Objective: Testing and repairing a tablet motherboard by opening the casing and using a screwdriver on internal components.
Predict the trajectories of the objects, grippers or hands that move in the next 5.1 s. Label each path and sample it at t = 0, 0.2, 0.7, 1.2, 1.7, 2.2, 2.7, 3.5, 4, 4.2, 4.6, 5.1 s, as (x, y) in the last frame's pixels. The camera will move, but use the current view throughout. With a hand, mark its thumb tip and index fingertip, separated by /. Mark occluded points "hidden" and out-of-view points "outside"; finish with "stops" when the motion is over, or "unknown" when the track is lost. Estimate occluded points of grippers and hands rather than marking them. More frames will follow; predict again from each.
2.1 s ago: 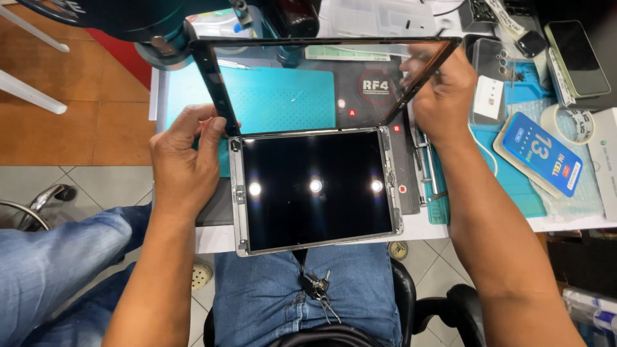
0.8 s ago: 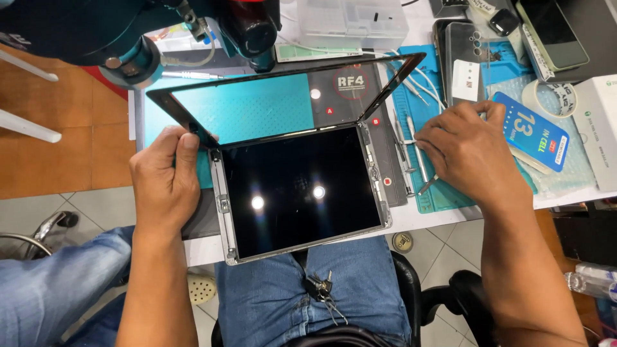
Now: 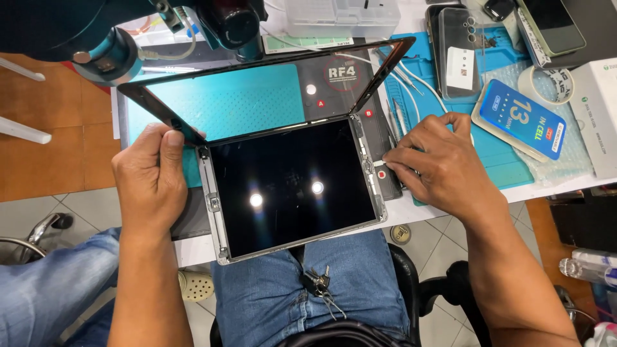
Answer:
slim silver-tipped tool with dark handle: (388, 164) (386, 164) (385, 165) (393, 170) (391, 178) stops
right hand: (388, 157)/(387, 159) (385, 157)/(385, 161) (384, 158)/(387, 160) (384, 163)/(376, 160) (382, 168)/(368, 176) (377, 168)/(368, 170) (379, 169)/(370, 167) stops

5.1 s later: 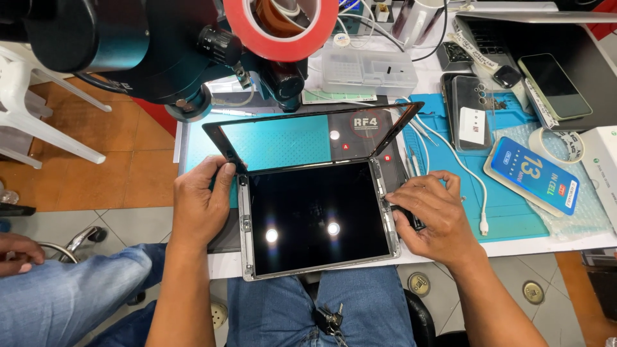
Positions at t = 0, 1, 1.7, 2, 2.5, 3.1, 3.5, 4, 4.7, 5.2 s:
left hand: (227, 161)/(239, 170) (228, 161)/(240, 169) (230, 160)/(241, 169) (228, 161)/(240, 169) (228, 159)/(242, 164) (227, 161)/(240, 167) (226, 156)/(244, 174) (225, 155)/(247, 166) (223, 157)/(247, 160) (229, 157)/(240, 156)

